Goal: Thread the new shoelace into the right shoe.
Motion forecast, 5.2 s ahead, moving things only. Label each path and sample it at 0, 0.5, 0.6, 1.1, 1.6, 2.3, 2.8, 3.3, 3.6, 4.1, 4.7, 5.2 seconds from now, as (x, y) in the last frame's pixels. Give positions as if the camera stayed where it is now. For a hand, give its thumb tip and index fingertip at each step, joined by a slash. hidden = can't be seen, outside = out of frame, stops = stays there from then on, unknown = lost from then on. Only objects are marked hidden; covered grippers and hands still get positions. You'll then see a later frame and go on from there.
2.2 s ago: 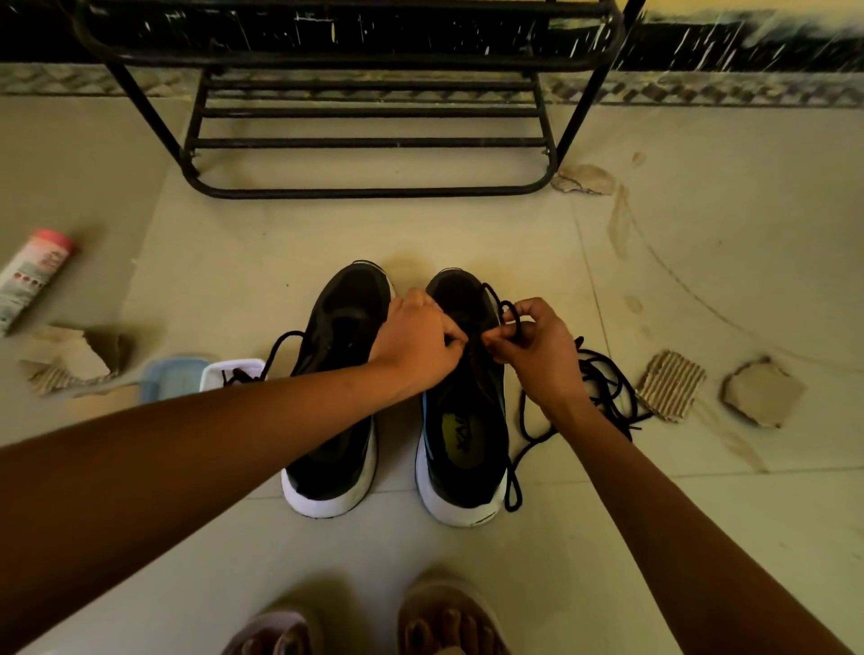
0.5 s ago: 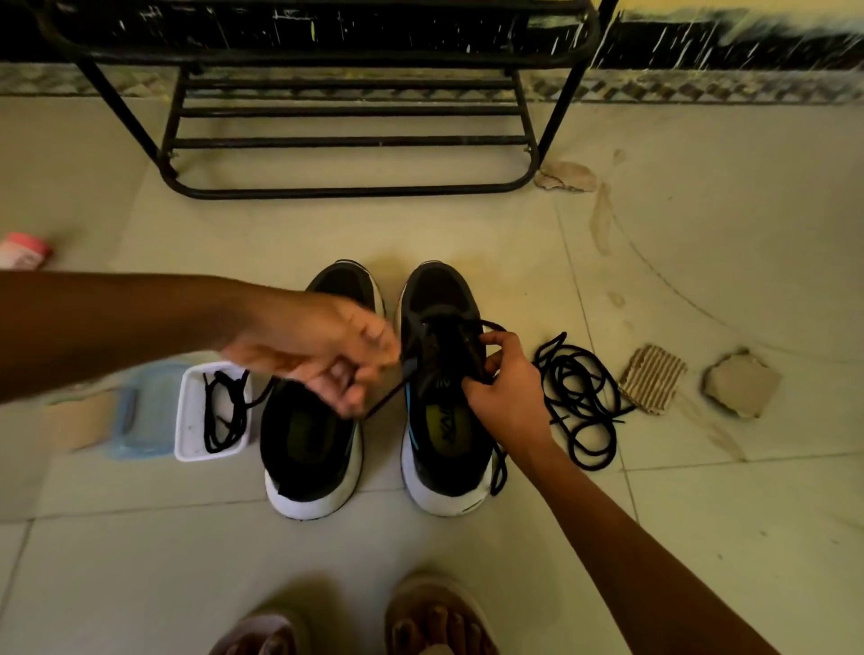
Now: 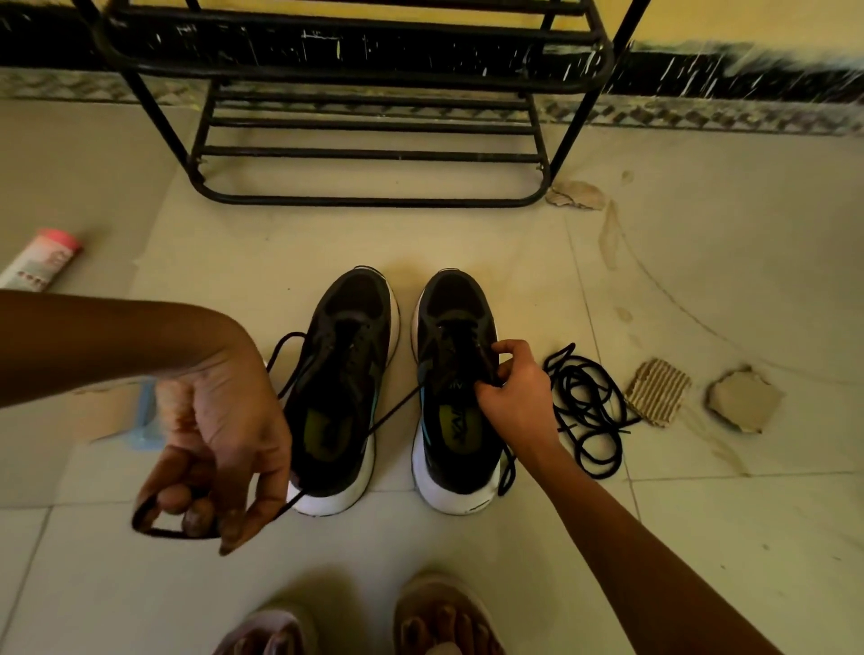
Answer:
black shoelace: (385, 354) (352, 314) (357, 254) (431, 338) (438, 350) (442, 359) (445, 356) (435, 338) (481, 342) (542, 388) (505, 386) (521, 436)
black sneaker with white sole: (456, 392) (457, 396) (458, 395) (458, 397) (458, 396) (456, 400) (460, 400) (457, 400) (463, 396) (475, 405) stops
right hand: (471, 376)/(492, 342) (475, 383)/(490, 355) (476, 383)/(491, 356) (455, 381)/(484, 337) (435, 364)/(449, 349) (443, 369)/(445, 355) (461, 358)/(446, 356) (460, 364)/(455, 359) (528, 337)/(515, 341) (661, 346)/(668, 344) (506, 384)/(498, 383) (500, 438)/(509, 438)

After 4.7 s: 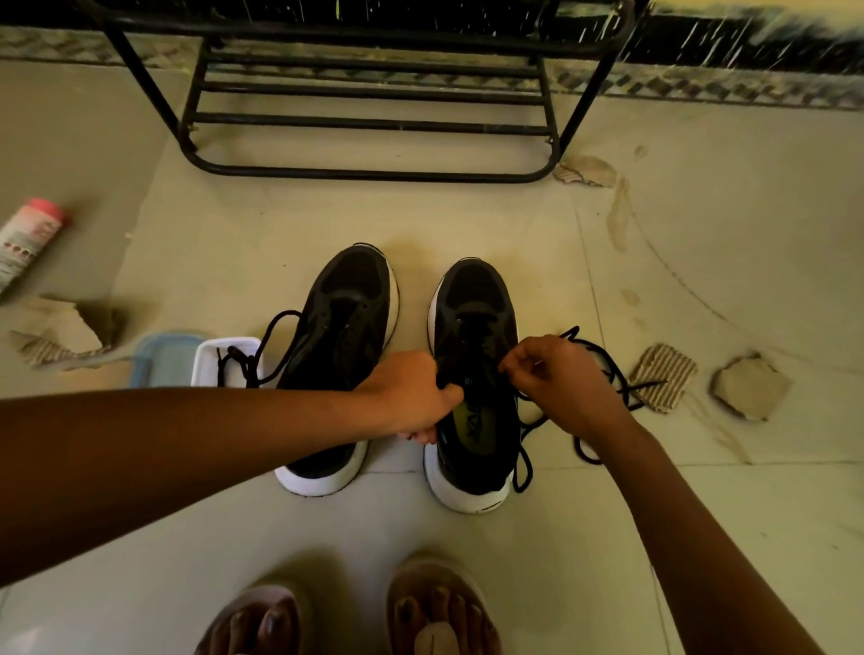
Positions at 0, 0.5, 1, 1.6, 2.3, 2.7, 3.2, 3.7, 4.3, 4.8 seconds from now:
black shoelace: (505, 370) (521, 421) (533, 378) (554, 253) (574, 301) (527, 330) (534, 329) (525, 327) (501, 339) (531, 329)
left hand: (453, 385)/(437, 418) (459, 385)/(443, 422) (461, 388)/(440, 420) (534, 270)/(534, 265) (474, 261)/(473, 244) (475, 352)/(473, 347) (492, 371)/(489, 333) (499, 360)/(485, 338) (491, 348)/(495, 330) (490, 349)/(490, 331)
right hand: (506, 367)/(498, 366) (498, 422)/(508, 423) (524, 344)/(525, 360) (579, 220)/(564, 261) (561, 360)/(558, 356) (515, 351)/(506, 339) (510, 344)/(499, 337) (514, 341)/(503, 341) (511, 330)/(501, 324) (509, 334)/(503, 330)

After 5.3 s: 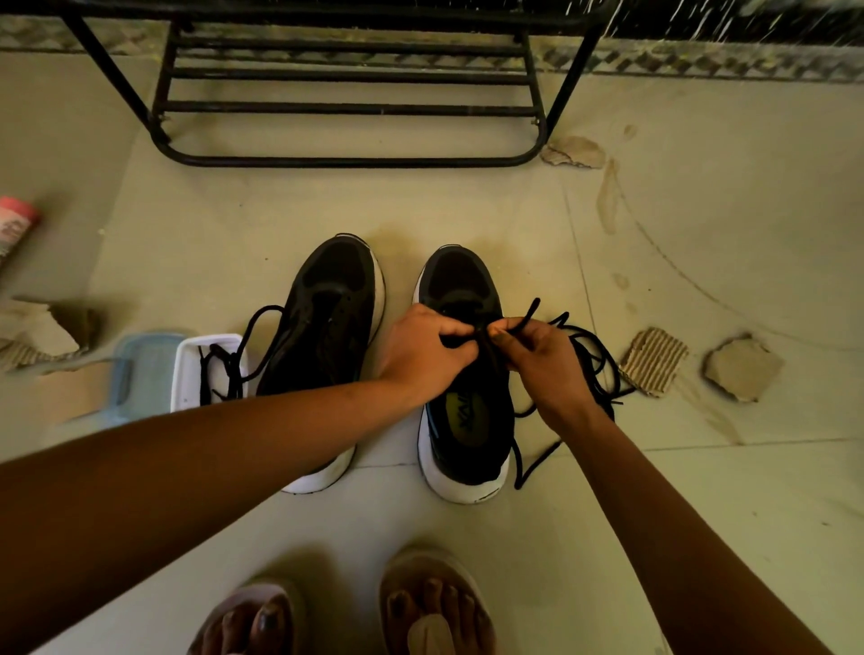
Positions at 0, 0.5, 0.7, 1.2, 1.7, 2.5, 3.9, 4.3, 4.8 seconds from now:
black shoelace: (517, 323) (518, 320) (526, 327) (511, 321) (504, 315) (478, 301) (402, 439) (457, 354) (468, 332)
left hand: (477, 337)/(475, 318) (476, 334)/(476, 318) (473, 334)/(475, 318) (468, 338)/(471, 320) (470, 330)/(474, 331) (425, 300)/(437, 308) (460, 428)/(457, 433) (470, 362)/(461, 325) (449, 328)/(462, 314)
right hand: (494, 328)/(481, 330) (496, 322)/(484, 325) (499, 329)/(489, 327) (492, 328)/(483, 329) (480, 325)/(475, 320) (478, 377)/(484, 345) (481, 364)/(489, 340) (468, 416)/(499, 393) (507, 358)/(499, 363)

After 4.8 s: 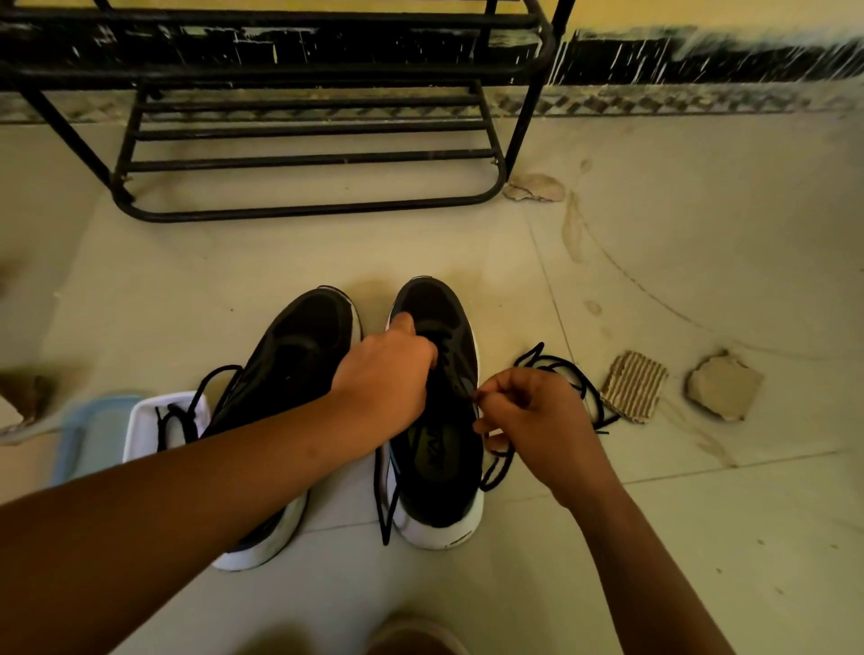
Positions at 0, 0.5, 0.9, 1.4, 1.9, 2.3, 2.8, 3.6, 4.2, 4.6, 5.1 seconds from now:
black shoelace: (439, 371) (415, 304) (370, 223) (424, 261) (486, 335) (556, 326) (486, 318) (482, 375) stops
left hand: (421, 368)/(433, 353) (409, 290)/(427, 288) (379, 131)/(397, 175) (452, 147)/(470, 205) (435, 405)/(406, 363) (452, 332)/(451, 272) (469, 324)/(479, 312) (450, 395)/(444, 366) (437, 384)/(440, 363) (440, 382)/(443, 367) (441, 382)/(443, 370)
right hand: (481, 395)/(472, 402) (450, 429)/(463, 378) (453, 426)/(462, 380) (403, 350)/(406, 340) (482, 313)/(470, 319) (578, 254)/(560, 251) (496, 309)/(484, 316) (465, 367)/(468, 370) (482, 376)/(473, 349) (466, 375)/(458, 351) (470, 376)/(459, 361)

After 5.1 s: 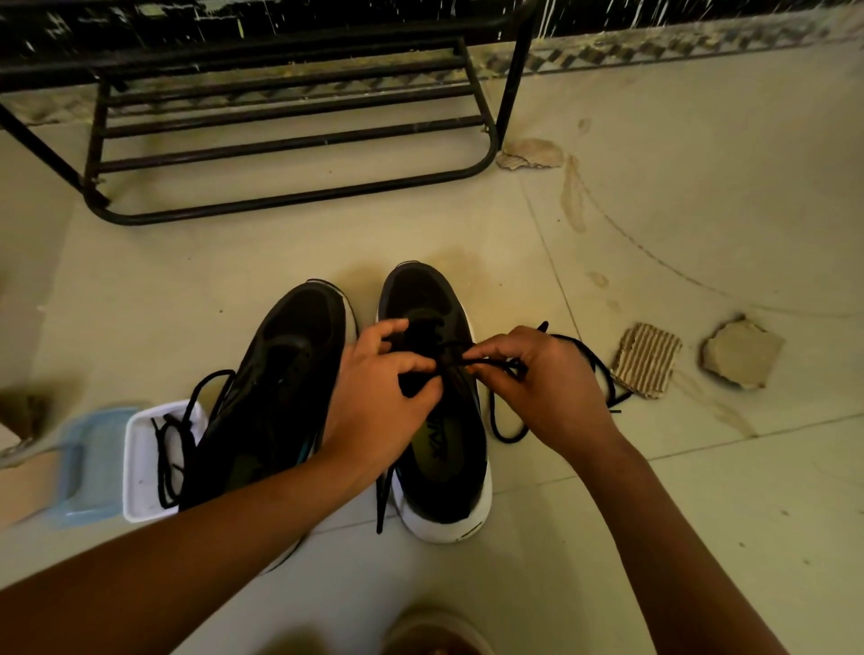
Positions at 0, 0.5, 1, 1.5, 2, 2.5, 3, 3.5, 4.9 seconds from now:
black shoelace: (479, 361) (477, 361) (476, 358) (457, 362) (451, 365) (466, 368) (430, 347) (359, 366) (424, 368)
left hand: (441, 373)/(443, 360) (439, 376)/(440, 359) (439, 377)/(443, 359) (438, 378)/(442, 357) (440, 374)/(443, 365) (433, 370)/(436, 372) (387, 265)/(401, 273) (297, 344)/(276, 354) (439, 390)/(453, 330)
right hand: (471, 365)/(458, 350) (462, 366)/(450, 352) (468, 362)/(456, 353) (459, 360)/(448, 358) (455, 359)/(443, 356) (450, 418)/(492, 354) (451, 409)/(473, 386) (457, 405)/(471, 389) (458, 404)/(473, 378)

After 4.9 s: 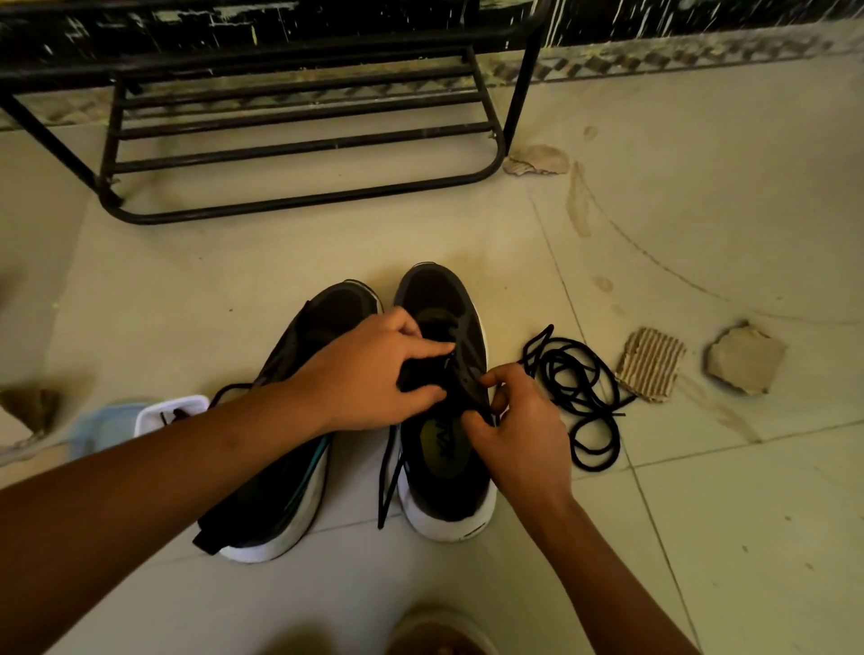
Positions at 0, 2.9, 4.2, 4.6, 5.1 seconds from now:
black shoelace: (432, 367) (322, 281) (400, 361) (408, 354) (409, 364)
left hand: (446, 389)/(461, 331) (377, 123)/(370, 145) (401, 356)/(436, 341) (404, 355)/(423, 346) (406, 367)/(420, 353)

